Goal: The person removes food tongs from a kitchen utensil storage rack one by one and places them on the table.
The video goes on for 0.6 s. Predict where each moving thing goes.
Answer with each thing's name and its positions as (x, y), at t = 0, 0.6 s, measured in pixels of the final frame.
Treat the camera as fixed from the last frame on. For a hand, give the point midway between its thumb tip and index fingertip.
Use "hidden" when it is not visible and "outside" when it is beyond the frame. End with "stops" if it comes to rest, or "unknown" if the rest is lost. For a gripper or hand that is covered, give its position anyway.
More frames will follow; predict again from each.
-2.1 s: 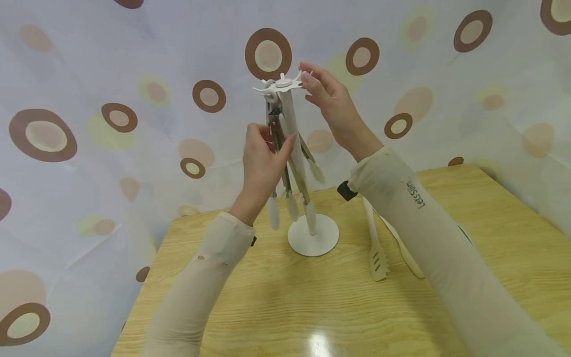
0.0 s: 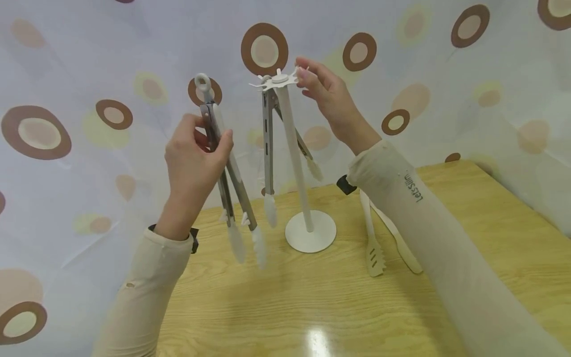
steel tongs with narrow scalloped white tips: (227, 175) (224, 196)
left hand: (230, 133) (229, 158)

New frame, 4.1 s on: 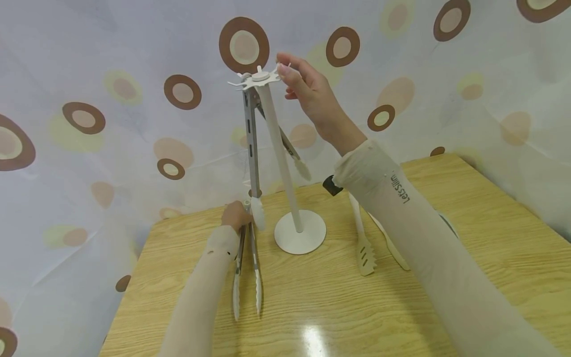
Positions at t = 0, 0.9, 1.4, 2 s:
left hand: (258, 216) (257, 221) (254, 213) (245, 160)

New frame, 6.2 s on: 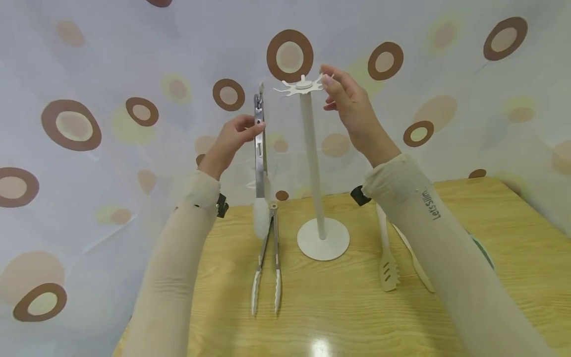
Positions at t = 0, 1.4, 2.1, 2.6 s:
steel tongs with broad white tips: (260, 162) (209, 213) (208, 242) (216, 245)
left hand: (270, 128) (226, 172) (226, 203) (230, 210)

